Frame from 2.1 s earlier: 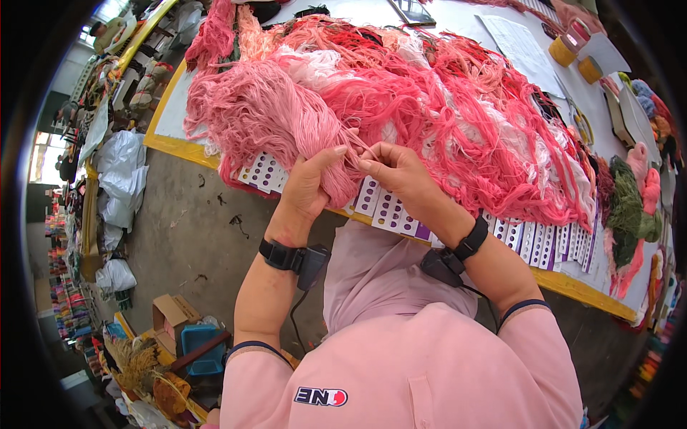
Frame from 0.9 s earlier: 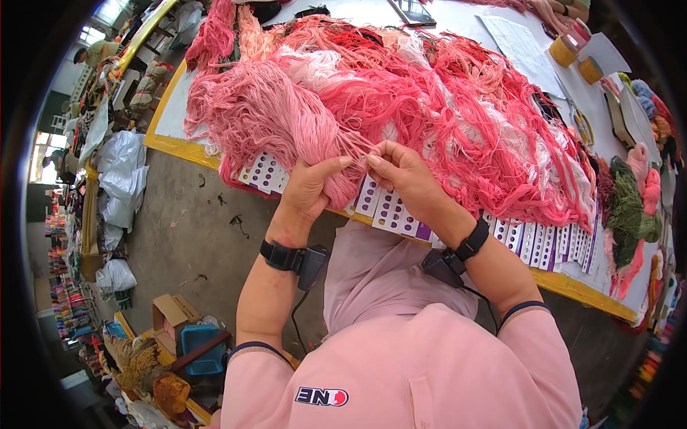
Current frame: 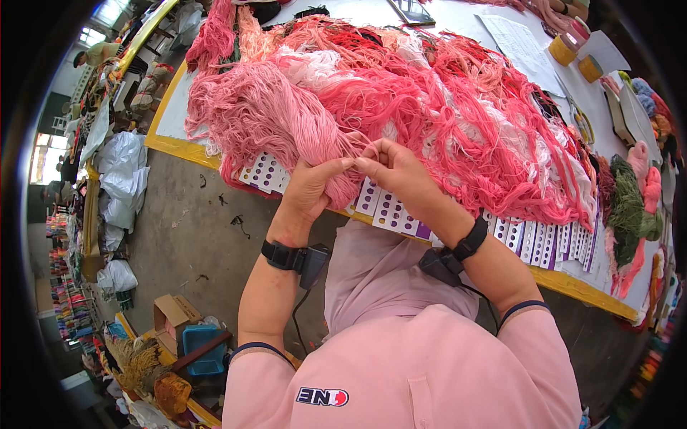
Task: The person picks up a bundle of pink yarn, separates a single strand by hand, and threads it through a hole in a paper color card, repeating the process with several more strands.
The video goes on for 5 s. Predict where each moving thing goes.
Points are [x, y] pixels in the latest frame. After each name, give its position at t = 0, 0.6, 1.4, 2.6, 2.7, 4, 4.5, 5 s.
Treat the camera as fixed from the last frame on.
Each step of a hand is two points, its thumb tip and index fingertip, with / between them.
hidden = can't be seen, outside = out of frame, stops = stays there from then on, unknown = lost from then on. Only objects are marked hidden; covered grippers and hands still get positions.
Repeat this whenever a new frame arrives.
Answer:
light pink yarn bundle: [277, 120] [273, 118] [226, 111] [283, 133] [278, 132] [261, 128] [226, 57] [307, 103]
left hand: [351, 160]/[354, 136] [326, 152]/[337, 138] [135, 100]/[142, 94] [364, 169]/[367, 161] [368, 170]/[372, 163] [248, 103]/[260, 86] unknown
right hand: [362, 159]/[363, 162] [375, 147]/[370, 154] [615, 156]/[610, 137] [382, 164]/[385, 161] [380, 166]/[384, 161] [390, 167]/[393, 179] [415, 135]/[395, 121] [369, 157]/[367, 161]

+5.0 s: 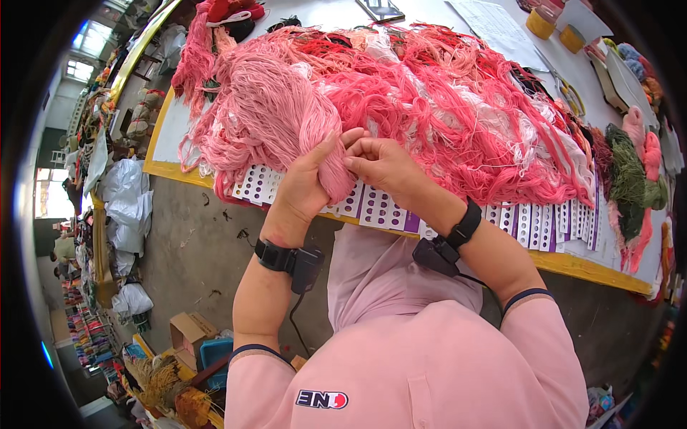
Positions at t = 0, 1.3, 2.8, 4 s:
left hand: [332, 132]/[364, 134] [344, 162]/[345, 144] [344, 160]/[346, 144] [334, 147]/[340, 137]
right hand: [345, 160]/[345, 164] [356, 169]/[356, 171] [359, 165]/[360, 170] [350, 167]/[351, 170]

